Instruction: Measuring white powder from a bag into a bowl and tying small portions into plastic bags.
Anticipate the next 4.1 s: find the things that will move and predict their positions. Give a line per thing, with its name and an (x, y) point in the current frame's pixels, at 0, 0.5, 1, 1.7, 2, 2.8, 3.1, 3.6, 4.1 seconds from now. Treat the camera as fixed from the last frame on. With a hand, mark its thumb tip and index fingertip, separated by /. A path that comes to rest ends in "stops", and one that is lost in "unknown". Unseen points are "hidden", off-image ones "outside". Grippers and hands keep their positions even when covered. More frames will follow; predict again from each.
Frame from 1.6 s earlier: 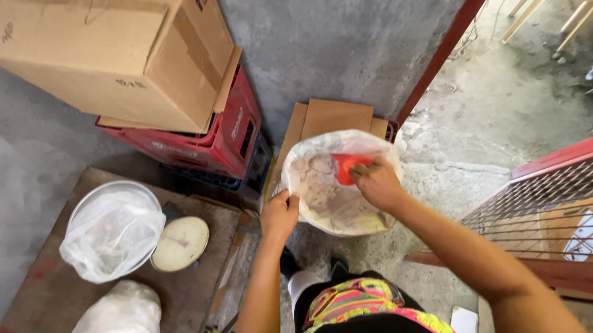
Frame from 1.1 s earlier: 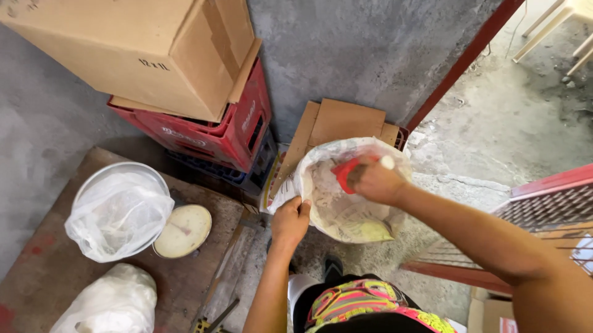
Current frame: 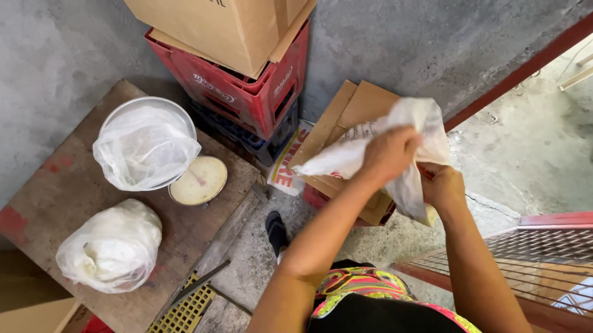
red plastic scoop: (426, 172) (396, 193) (386, 191) (398, 186) (379, 188) (382, 183) stops
white woven sack of powder: (394, 153) (378, 168) (365, 176) (361, 178) (362, 180) (357, 162) (368, 128) (389, 150) (400, 146)
left hand: (416, 140)/(407, 146) (377, 159)/(364, 166) (299, 199)/(299, 199) (323, 192)/(325, 190) (362, 228)/(350, 235) (347, 201)/(346, 208) (319, 109)/(321, 117) (442, 163)/(433, 164) (403, 192)/(396, 159)
right hand: (413, 171)/(416, 164) (404, 187)/(405, 182) (402, 188)/(404, 183) (413, 188)/(418, 179) (394, 183)/(399, 160) (389, 133)/(397, 110) (415, 124)/(421, 116) (403, 200)/(402, 206) (434, 148)/(435, 131)

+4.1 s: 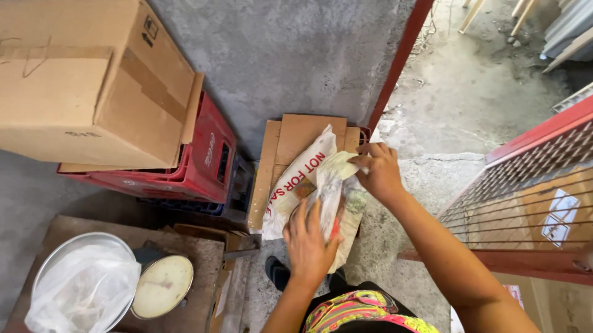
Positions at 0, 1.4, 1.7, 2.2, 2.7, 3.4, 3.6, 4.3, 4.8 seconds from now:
red plastic scoop: (335, 225) (339, 208) (340, 192) (335, 192) (338, 202) (324, 195) (336, 205) stops
white woven sack of powder: (317, 192) (333, 190) (339, 176) (320, 179) (318, 180) (316, 184) (317, 187) (318, 187) (316, 183)
left hand: (338, 233)/(319, 205) (327, 238)/(290, 216) (301, 185)/(294, 175) (270, 187)/(263, 171) (277, 194)/(256, 175) (279, 207)/(271, 181) (273, 217)/(278, 191) (307, 230)/(324, 214) (276, 204)/(285, 187)
right hand: (357, 172)/(350, 158) (353, 225)/(341, 200) (352, 206)/(346, 186) (348, 195)/(344, 179) (348, 202)/(351, 194) (337, 196)/(340, 191) (347, 205)/(351, 205) (338, 206)/(344, 206) (342, 199)/(348, 199)

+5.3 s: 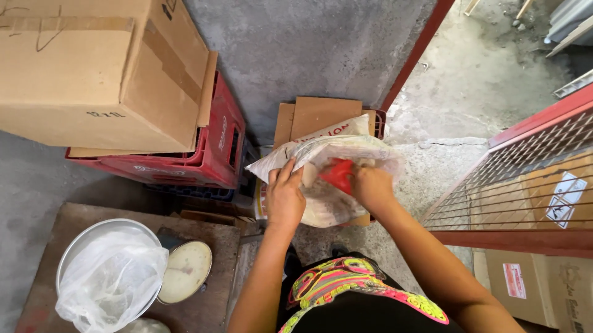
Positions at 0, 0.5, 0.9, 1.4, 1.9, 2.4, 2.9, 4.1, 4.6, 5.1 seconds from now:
red plastic scoop: (339, 175) (344, 186) (344, 180) (341, 208) (167, 291) (99, 291) (110, 293) (324, 191) (310, 182) (315, 170)
white woven sack of powder: (329, 172) (329, 170) (327, 167) (329, 173) (329, 173) (329, 173) (329, 173) (311, 167) (316, 167) (315, 172)
left hand: (294, 187)/(301, 165) (296, 188)/(303, 170) (296, 184)/(299, 164) (242, 219)/(234, 200) outside outside/(72, 328) outside (294, 215)/(301, 225) (304, 219)/(312, 229) (303, 224)/(310, 236)
right hand: (351, 177)/(354, 174) (355, 190)/(358, 186) (356, 186)/(357, 175) (367, 207)/(361, 190) (188, 283)/(179, 262) (124, 290)/(104, 281) (133, 288)/(124, 269) (337, 194)/(339, 191) (320, 182)/(327, 183) (326, 169)/(330, 165)

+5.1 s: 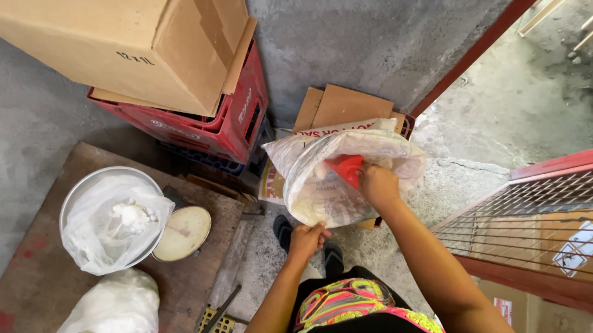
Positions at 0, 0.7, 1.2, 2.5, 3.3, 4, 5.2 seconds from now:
red plastic scoop: (347, 169) (338, 189) (343, 183) (345, 190) (260, 233) (81, 276) (356, 201)
white woven sack of powder: (346, 171) (344, 170) (342, 171) (331, 169) (332, 179) stops
left hand: (323, 222)/(327, 235) (324, 222)/(328, 234) (325, 221)/(329, 234) (313, 222)/(318, 232) (92, 288)/(73, 284) (67, 284)/(22, 277) (260, 210)/(248, 195)
right hand: (360, 170)/(365, 166) (348, 183)/(351, 183) (356, 185)/(359, 181) (357, 194)/(363, 183) (286, 231)/(282, 212) (99, 277)/(84, 264) (383, 205)/(383, 196)

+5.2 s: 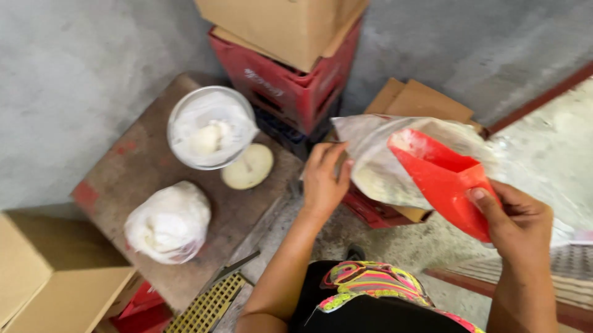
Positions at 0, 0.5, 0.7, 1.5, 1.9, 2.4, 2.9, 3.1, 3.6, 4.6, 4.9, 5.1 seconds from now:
red plastic scoop: (445, 182) (439, 177) (420, 166) (422, 153) (423, 147) (414, 158) (415, 164) (410, 151) (408, 166) (431, 182) (408, 178) (368, 171)
white woven sack of powder: (412, 162) (417, 150) (416, 149) (425, 142) (424, 141) (422, 141) (423, 145) (421, 144) (419, 145) (430, 147) (413, 160) (413, 160)
left hand: (351, 161)/(346, 143) (390, 148)/(381, 123) (396, 129)/(392, 121) (402, 115)/(398, 113) (401, 118)/(398, 115) (401, 121)/(397, 117) (402, 124)/(399, 120) (400, 126)/(396, 125) (401, 128)/(397, 126) (389, 145)/(385, 134) (341, 162)/(336, 150) (289, 169)/(282, 157)
right hand: (478, 191)/(478, 183) (450, 181)/(454, 184) (429, 173)/(437, 174) (432, 158)/(437, 156) (431, 153)/(438, 151) (424, 163)/(430, 163) (426, 168)/(432, 170) (419, 156)/(425, 154) (419, 172)/(426, 173) (452, 196)/(457, 186) (435, 190)/(439, 177) (395, 181)/(398, 164)

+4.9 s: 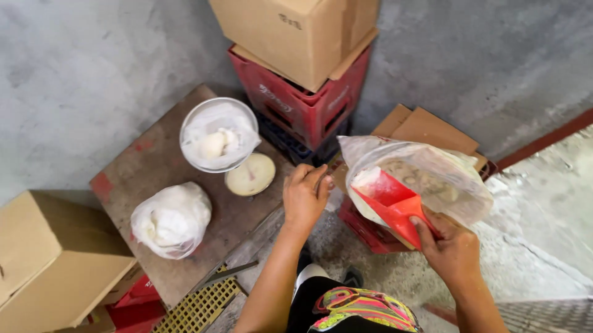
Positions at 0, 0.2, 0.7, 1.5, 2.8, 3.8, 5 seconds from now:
red plastic scoop: (392, 203) (350, 191) (229, 154) (316, 175) (420, 189) (415, 189) (406, 183)
left hand: (328, 179)/(325, 168) (279, 179)/(274, 167) (222, 189)/(219, 180) (281, 198)/(280, 185) (376, 174)/(373, 165) stops
right hand: (416, 219)/(423, 207) (373, 204)/(379, 188) (243, 162)/(243, 146) (336, 188)/(346, 176) (428, 197)/(434, 198) (423, 198)/(428, 198) (409, 192)/(417, 194)

